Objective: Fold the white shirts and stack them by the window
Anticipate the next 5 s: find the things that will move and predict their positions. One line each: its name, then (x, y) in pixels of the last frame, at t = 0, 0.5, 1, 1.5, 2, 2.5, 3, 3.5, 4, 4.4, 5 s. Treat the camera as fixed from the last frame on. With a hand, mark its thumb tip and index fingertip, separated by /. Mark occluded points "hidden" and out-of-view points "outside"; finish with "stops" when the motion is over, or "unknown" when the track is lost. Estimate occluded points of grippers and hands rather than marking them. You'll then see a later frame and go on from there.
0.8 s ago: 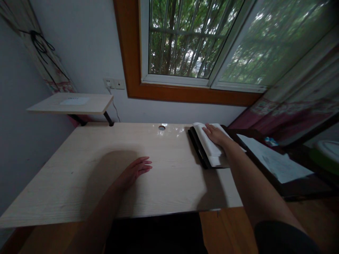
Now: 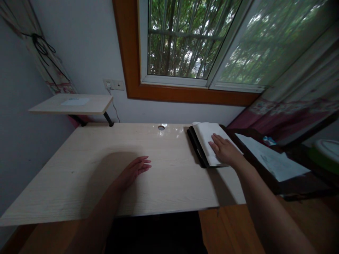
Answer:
left hand: (144, 163)/(147, 159) (143, 163)/(147, 159) (144, 164)/(147, 162) (138, 169)/(140, 160) (131, 169)/(134, 156) (133, 168)/(135, 153) (140, 174)/(142, 158) stops
right hand: (211, 145)/(210, 137) (230, 145)/(230, 136) (169, 167)/(163, 156) (164, 170)/(159, 161) (161, 167)/(157, 156) (155, 166)/(152, 152) (144, 175)/(142, 158) (144, 175)/(142, 157) unknown

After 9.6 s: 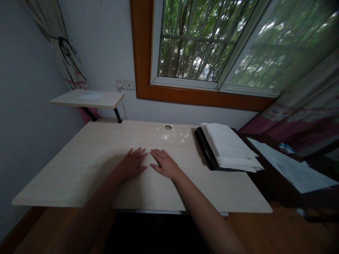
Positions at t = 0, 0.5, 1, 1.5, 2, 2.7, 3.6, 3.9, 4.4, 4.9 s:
white shirt: (227, 143) (227, 143) (227, 143) (228, 142) (226, 144) (159, 161) (156, 162) (156, 161) (158, 160) (157, 157)
left hand: (145, 168)/(148, 154) (139, 157)/(142, 152) (139, 157)/(142, 155) (138, 159)/(141, 157) (139, 159)/(141, 157) (132, 152)/(135, 153) (142, 163)/(143, 160) (142, 165)/(146, 162) (145, 170)/(152, 163) (141, 161)/(146, 159)

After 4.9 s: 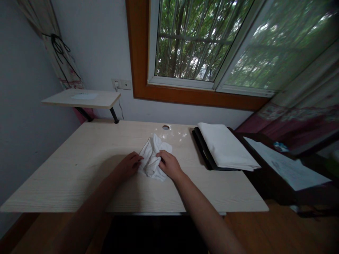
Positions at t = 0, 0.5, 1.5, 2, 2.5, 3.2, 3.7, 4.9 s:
white shirt: (154, 157) (145, 149) (145, 149) (146, 151) (145, 152) (146, 150) (147, 151) (145, 156)
left hand: (138, 163)/(143, 160) (114, 148)/(113, 145) (116, 147)/(115, 146) (115, 147)/(115, 146) (115, 147)/(114, 146) (98, 146)/(95, 144) (121, 151)/(122, 151) (100, 150)/(98, 144)
right hand: (160, 161)/(156, 158) (169, 154)/(169, 149) (153, 166)/(153, 161) (155, 163)/(156, 155) (163, 154)/(161, 154) (194, 145)/(193, 145) (164, 155)/(162, 151) (186, 144)/(184, 143)

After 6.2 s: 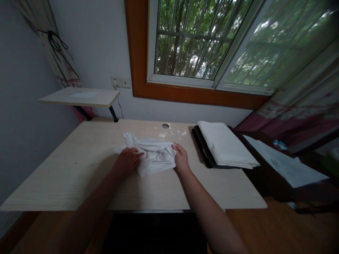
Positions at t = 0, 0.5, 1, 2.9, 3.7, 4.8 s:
white shirt: (149, 154) (142, 151) (142, 151) (145, 159) (143, 151) (148, 155)
right hand: (172, 146)/(169, 145) (189, 142)/(185, 140) (163, 155)/(162, 154) (194, 143)/(189, 148) (189, 141)/(186, 138) (197, 145)/(195, 141)

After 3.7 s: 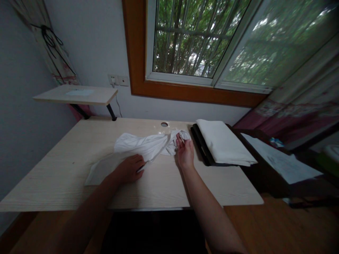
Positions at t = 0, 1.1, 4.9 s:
white shirt: (142, 150) (147, 154) (77, 138)
left hand: (143, 170)/(145, 168) (143, 174)/(145, 161) (74, 138)/(69, 134)
right hand: (187, 139)/(185, 137) (195, 144)/(193, 139) (166, 150)/(160, 146)

